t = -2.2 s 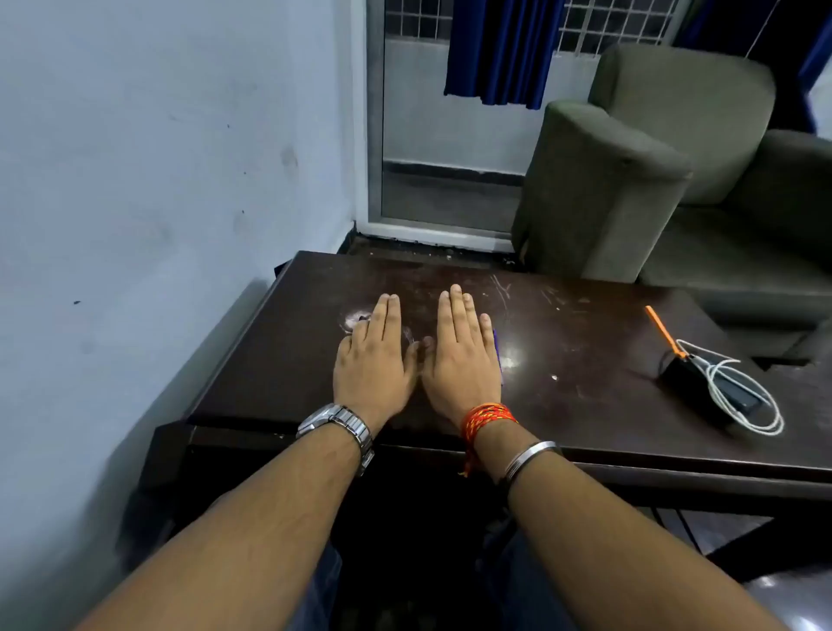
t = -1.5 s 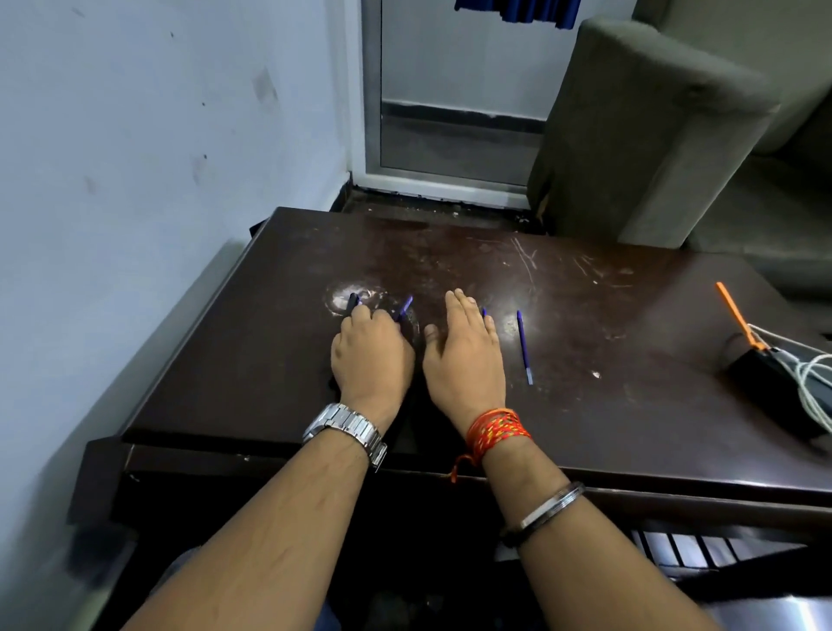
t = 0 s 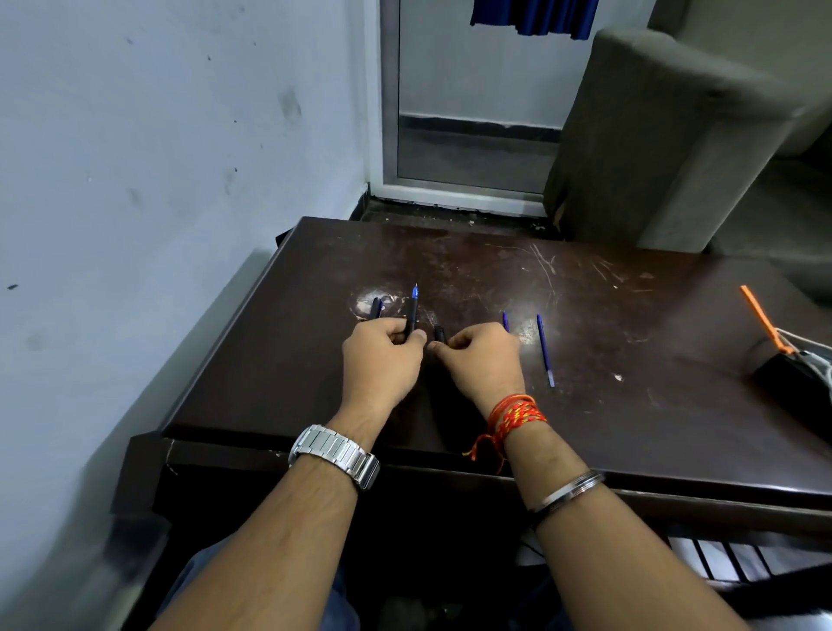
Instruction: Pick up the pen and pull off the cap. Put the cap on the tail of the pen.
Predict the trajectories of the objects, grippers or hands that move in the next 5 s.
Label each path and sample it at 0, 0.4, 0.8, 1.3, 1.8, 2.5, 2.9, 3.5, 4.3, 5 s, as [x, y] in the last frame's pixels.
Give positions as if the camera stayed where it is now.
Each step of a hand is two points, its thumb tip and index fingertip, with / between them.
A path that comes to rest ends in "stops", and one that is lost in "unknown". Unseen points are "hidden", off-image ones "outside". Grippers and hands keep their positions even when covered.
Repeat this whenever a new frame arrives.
black pen with blue tip: [411, 321] [416, 338] [432, 332] [436, 326] [438, 318] [430, 310] [427, 311] [425, 313] [429, 315] [411, 316]
black and blue pen grip section: hidden hidden hidden hidden hidden hidden hidden hidden [434, 275] [440, 328]
left hand: [422, 328]/[430, 339] [431, 341]/[429, 346] [438, 339]/[438, 340] [444, 333]/[443, 325] [435, 324]/[447, 330] [428, 317]/[443, 318] [425, 317]/[437, 322] [427, 318]/[439, 324] [426, 321]/[442, 325] [420, 315]/[432, 309]
right hand: [433, 339]/[444, 354] [432, 339]/[441, 358] [429, 302]/[429, 319] [439, 287]/[433, 309] [435, 278]/[432, 291] [438, 287]/[454, 271] [431, 282]/[452, 279] [428, 290]/[453, 275] [436, 284]/[458, 276] [438, 338]/[446, 338]

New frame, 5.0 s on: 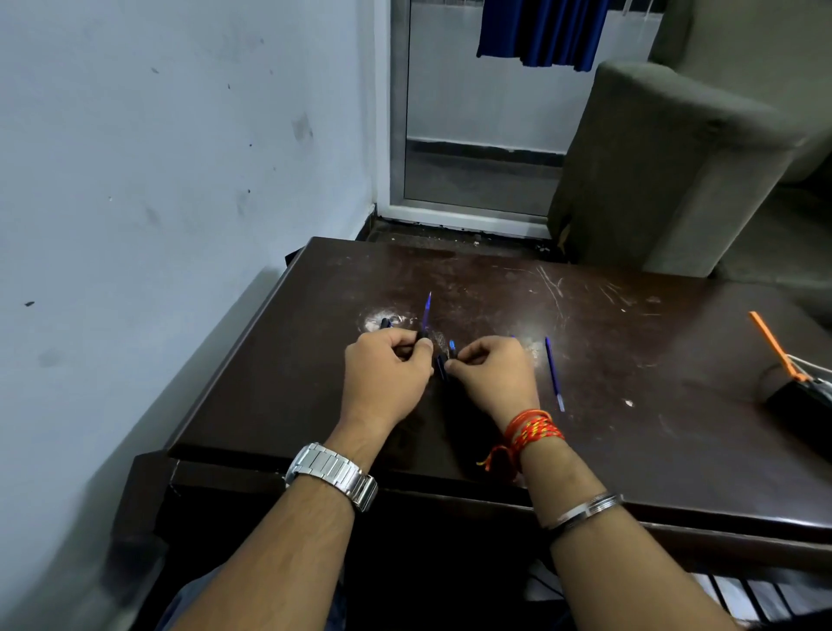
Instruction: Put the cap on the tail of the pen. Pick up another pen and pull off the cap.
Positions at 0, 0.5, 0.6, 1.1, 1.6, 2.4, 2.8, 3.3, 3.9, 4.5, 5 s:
black pen with blue tip: [421, 338] [424, 344] [426, 344] [436, 356] [411, 352] hidden hidden [400, 352] [408, 354] [418, 349] [445, 350]
black and blue pen grip section: [452, 351] [446, 361] [454, 367] [454, 367] [454, 367] [454, 367] [454, 367] [499, 359] [467, 358] [466, 368] [466, 368]
blue ink refill: [426, 314] [428, 320] [429, 320] [457, 316] [454, 318] [407, 348] [409, 340] [409, 340] [409, 340] [409, 340] hidden
blue ink refill: hidden [513, 342] [513, 342] [513, 342] [513, 342] [513, 342] [513, 342] [513, 342] [513, 342] [517, 350] [506, 315]
left hand: [430, 337]/[443, 331] [432, 345]/[435, 352] [434, 345]/[435, 351] [446, 358]/[452, 365] [445, 347]/[444, 356] [403, 372]/[397, 377] [408, 373]/[398, 378] [415, 353]/[406, 379] [419, 356]/[413, 382] [423, 346]/[425, 378] [459, 359]/[453, 335]
right hand: [447, 360]/[455, 360] [450, 349]/[455, 364] [454, 329]/[454, 356] [459, 303]/[450, 316] [456, 307]/[448, 317] [458, 322]/[461, 320] [477, 316]/[476, 316] [495, 367]/[495, 358] [473, 375]/[467, 368] [509, 379]/[518, 370] [505, 322]/[493, 342]

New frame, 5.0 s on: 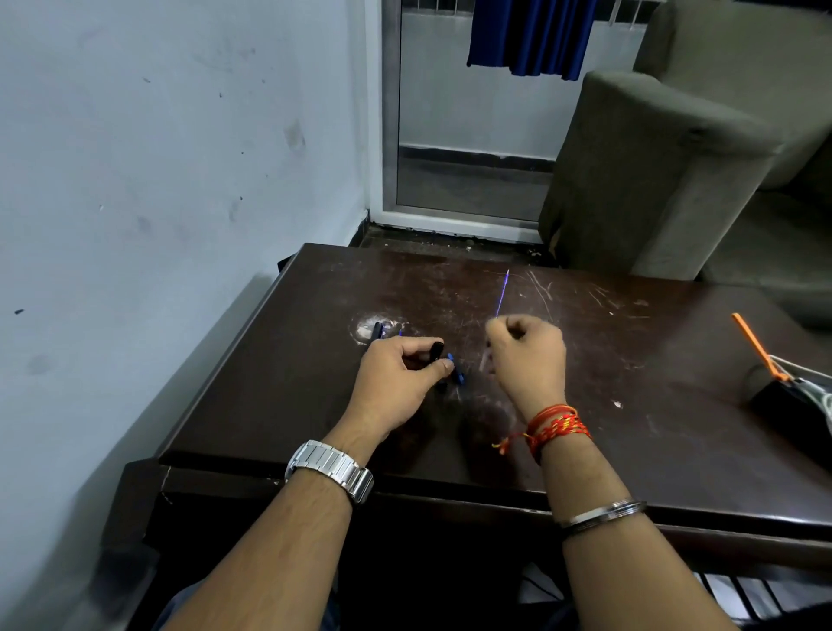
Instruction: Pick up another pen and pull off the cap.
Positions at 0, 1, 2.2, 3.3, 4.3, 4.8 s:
black and blue pen grip section: [458, 372] [458, 372] [474, 286] [467, 297] [448, 314] [446, 316]
blue ink refill: [495, 319] [443, 317] [450, 324] [451, 330] hidden hidden
right hand: [494, 325]/[483, 345] [476, 314]/[456, 322] [472, 290]/[492, 264] [468, 303]/[473, 269] [433, 323]/[458, 292] [436, 328]/[440, 308]

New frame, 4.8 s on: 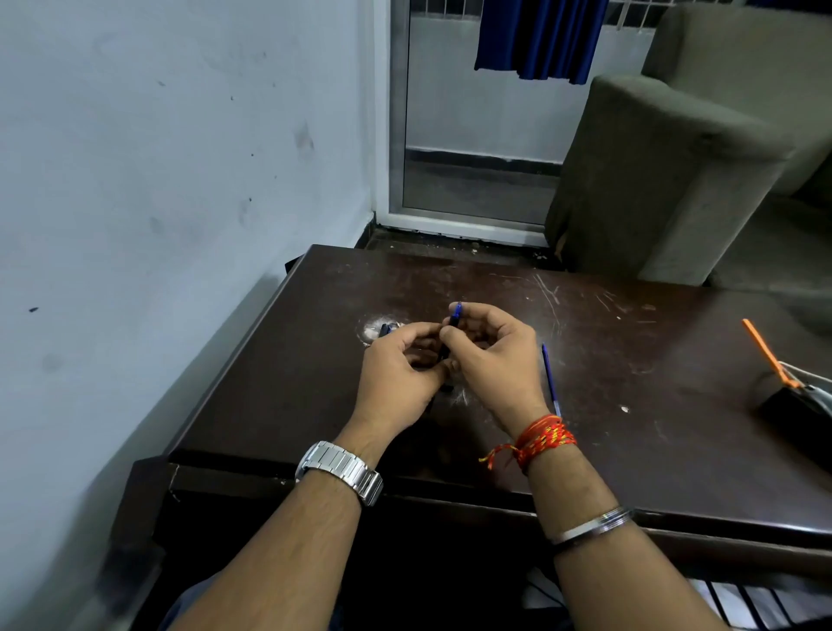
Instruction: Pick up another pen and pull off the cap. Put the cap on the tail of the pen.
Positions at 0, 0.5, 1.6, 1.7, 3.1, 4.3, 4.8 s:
black pen cap with blue clip: [447, 386] [447, 386] [447, 386] [447, 386] [447, 386] [480, 310] [480, 299]
black and blue pen grip section: [454, 319] [447, 320] [452, 315] [454, 314] [440, 310] [439, 329] [458, 333]
left hand: [458, 364]/[454, 327] [459, 357]/[449, 344] [451, 350]/[460, 339] [458, 356]/[450, 344] [451, 350]/[448, 339] [449, 368]/[440, 359] [455, 379]/[456, 367]
right hand: [444, 330]/[448, 310] [444, 318]/[443, 322] [452, 314]/[448, 315] [452, 314]/[448, 316] [495, 306]/[463, 307] [471, 316]/[483, 305] [476, 304]/[485, 287]

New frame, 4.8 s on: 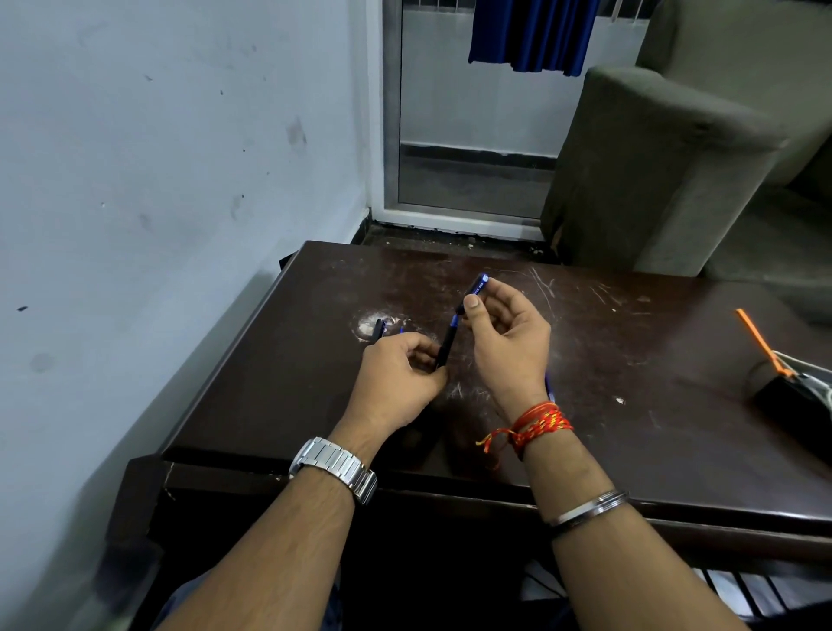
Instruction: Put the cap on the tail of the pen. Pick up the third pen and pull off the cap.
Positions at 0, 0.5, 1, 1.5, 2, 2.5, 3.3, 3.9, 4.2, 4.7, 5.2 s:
black pen with blue tip: [443, 351] [432, 343] [438, 347] [491, 347] [518, 352] [521, 353] [528, 363] [528, 363] [528, 363] [528, 363] hidden
black pen with blue tip: [377, 332] [377, 332] [377, 332] [377, 332] [371, 351] [375, 353] [464, 344] [458, 336] [450, 335] [464, 343] [462, 335]
black pen cap with blue clip: [473, 291] [449, 311] [451, 315] [489, 318] [518, 339] [519, 341] [523, 343] [523, 343] [523, 343] [523, 343] hidden
black pen cap with blue clip: [378, 329] [378, 329] [378, 329] [378, 329] [377, 331] [379, 331] [465, 293] [464, 282] [439, 299] [394, 291] [431, 353]
left hand: [450, 373]/[451, 361] [438, 355]/[449, 338] [439, 352]/[451, 340] [451, 353]/[434, 342] [360, 359]/[356, 363] [375, 369]/[370, 378] [444, 332]/[438, 357] [445, 324]/[467, 324] [432, 312]/[458, 312] [393, 296]/[396, 281] [464, 349]/[462, 354]
right hand: [470, 298]/[479, 281] [432, 327]/[446, 280] [432, 336]/[452, 286] [488, 339]/[485, 349] [520, 356]/[525, 361] [512, 361]/[528, 368] [456, 316]/[443, 319] [457, 298]/[442, 316] [434, 318]/[421, 340] [429, 344]/[437, 361] [461, 309]/[455, 309]

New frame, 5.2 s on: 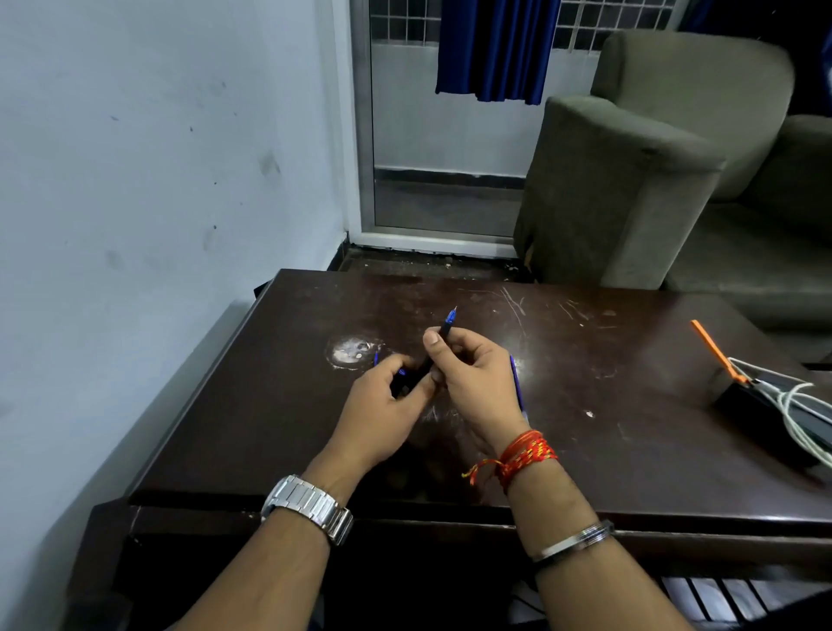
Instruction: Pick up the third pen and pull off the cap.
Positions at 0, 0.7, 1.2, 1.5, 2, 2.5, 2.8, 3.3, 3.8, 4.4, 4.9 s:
black pen with blue tip: [426, 362] [429, 371] [459, 372] [457, 375] [450, 377] [425, 373] stops
black pen cap with blue clip: [399, 380] [409, 390] [416, 396] [420, 400] [422, 422] [422, 422] [422, 422] [422, 422] hidden hidden hidden
left hand: [435, 372]/[433, 378] [443, 384]/[428, 402] [425, 403]/[423, 404] [427, 405]/[421, 399] [398, 380]/[394, 380] [442, 386]/[439, 377] [437, 390]/[430, 390] [432, 390]/[432, 386] stops
right hand: [429, 334]/[423, 334] [427, 328]/[432, 333] [471, 317]/[472, 325] [463, 319]/[466, 326] [448, 327]/[452, 333] [420, 334]/[428, 339] [423, 335]/[417, 352] [418, 343]/[426, 326] [438, 332]/[438, 312] [428, 336]/[453, 318] [432, 338]/[446, 323]

